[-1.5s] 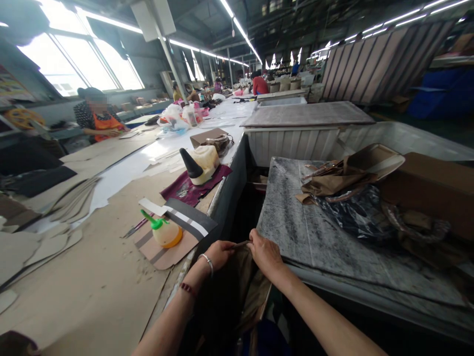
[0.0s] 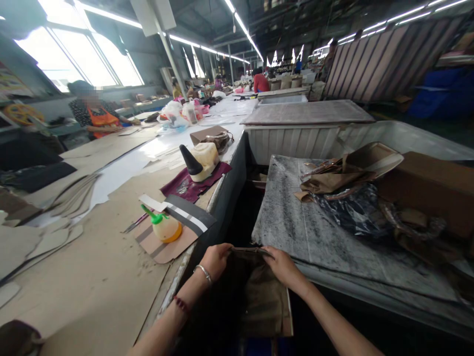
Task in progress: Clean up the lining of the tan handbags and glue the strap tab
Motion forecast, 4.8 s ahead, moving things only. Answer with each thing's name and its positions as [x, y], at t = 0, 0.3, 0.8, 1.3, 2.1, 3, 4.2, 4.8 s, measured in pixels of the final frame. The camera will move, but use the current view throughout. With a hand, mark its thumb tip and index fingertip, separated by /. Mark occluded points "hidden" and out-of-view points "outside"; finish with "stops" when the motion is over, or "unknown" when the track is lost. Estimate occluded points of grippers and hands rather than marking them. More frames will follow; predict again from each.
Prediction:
tan handbag with brown lining: [248, 300] [254, 310] [251, 310] [249, 313] [250, 314] [249, 313] [248, 311] [247, 308]
left hand: [228, 251]/[236, 252] [224, 259]/[232, 262] [231, 255]/[239, 259] [228, 256]/[236, 259] stops
right hand: [265, 254]/[257, 252] [266, 265]/[262, 266] [271, 254]/[258, 239] [254, 256]/[248, 251] [249, 258]/[247, 258] [248, 258]/[245, 252] [249, 252]/[255, 253] [255, 251]/[256, 248]

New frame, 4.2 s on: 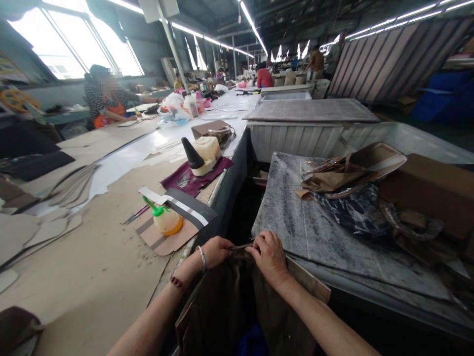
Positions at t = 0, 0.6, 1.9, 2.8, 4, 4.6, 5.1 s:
tan handbag with brown lining: [247, 305] [246, 301] [254, 309] [260, 314] [250, 310] [251, 308] [243, 273]
left hand: [229, 255]/[234, 259] [229, 252]/[234, 257] [229, 250]/[235, 252] [229, 253]/[235, 253] [236, 254]/[238, 253] [237, 254]/[234, 259] [244, 252]/[233, 258]
right hand: [249, 247]/[255, 248] [255, 247]/[256, 244] [260, 252]/[262, 251] [261, 254]/[263, 259] [253, 254]/[254, 257] [247, 253]/[248, 256] [247, 254]/[249, 256]

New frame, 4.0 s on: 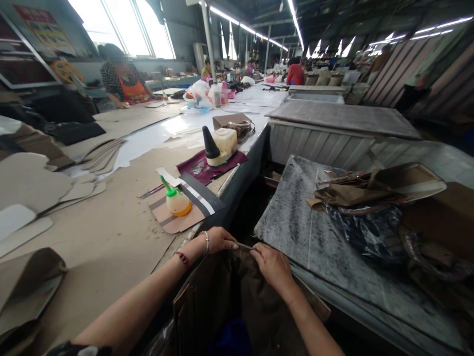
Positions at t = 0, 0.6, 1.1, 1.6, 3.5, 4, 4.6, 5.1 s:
tan handbag with brown lining: [241, 302] [242, 300] [240, 266] [242, 250] hidden hidden [253, 306] [243, 289]
left hand: [237, 248]/[238, 247] [237, 247]/[234, 251] [244, 247]/[233, 250] [246, 248]/[233, 248] unknown
right hand: [253, 251]/[253, 254] [247, 249]/[248, 251] [247, 250]/[248, 252] [243, 253]/[246, 248] unknown

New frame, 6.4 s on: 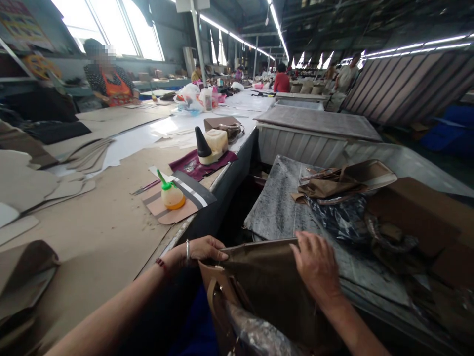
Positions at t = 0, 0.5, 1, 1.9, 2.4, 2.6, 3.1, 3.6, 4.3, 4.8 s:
tan handbag with brown lining: [268, 302] [264, 304] [265, 300] [268, 301] [272, 294] [271, 288] [256, 284] [253, 281] [264, 284] [263, 279]
left hand: [230, 259]/[229, 262] [226, 262]/[227, 265] [228, 262]/[228, 264] [230, 264]/[231, 267] [234, 262]/[237, 263] [235, 256]/[236, 256] [232, 249]/[233, 249] [240, 240]/[238, 248] [246, 243]/[239, 251] [241, 237]/[233, 247]
right hand: [292, 247]/[293, 239] [241, 271]/[243, 278] [242, 276]/[242, 282] [243, 279]/[243, 285] [258, 247]/[256, 238] [256, 240]/[258, 253] [251, 240]/[248, 247] [254, 240]/[258, 235] [254, 259]/[252, 269] [255, 244]/[256, 251]

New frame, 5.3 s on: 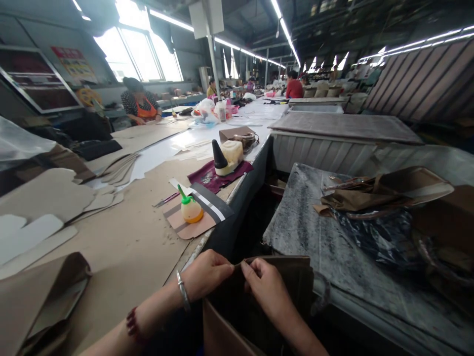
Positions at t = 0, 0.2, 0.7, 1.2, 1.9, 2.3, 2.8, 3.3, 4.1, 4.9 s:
tan handbag with brown lining: [258, 309] [257, 314] [255, 316] [260, 316] [258, 315] [259, 318] [261, 318] [276, 308] [279, 301] [288, 310]
left hand: [235, 269]/[222, 281] [234, 274]/[223, 291] [238, 271]/[228, 289] [239, 268]/[226, 282] [239, 269]/[228, 283] [244, 272]/[229, 283] [242, 274]/[231, 283] [243, 274]/[250, 256] [240, 255]/[246, 254] [255, 255]/[257, 260]
right hand: [244, 259]/[247, 279] [237, 263]/[239, 284] [241, 273]/[241, 288] [244, 277]/[242, 290] [252, 276]/[258, 267] [246, 272]/[239, 267] [248, 269]/[240, 267] [258, 251]/[257, 259] [270, 256]/[274, 269] [285, 252]/[281, 265]

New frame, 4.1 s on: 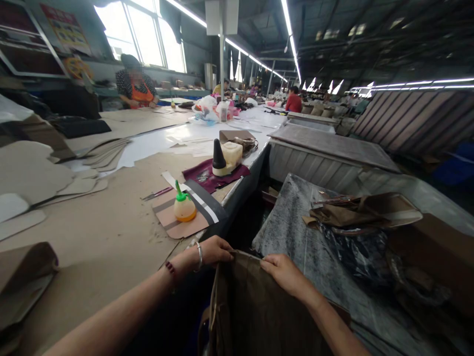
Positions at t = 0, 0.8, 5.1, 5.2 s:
tan handbag with brown lining: [267, 311] [276, 321] [249, 309] [258, 347]
left hand: [232, 261]/[237, 260] [248, 263]/[249, 268] [230, 300]/[241, 269] [228, 310]/[241, 271]
right hand: [261, 265]/[264, 278] [278, 262]/[271, 275] [283, 332]/[277, 332] [287, 339]/[282, 344]

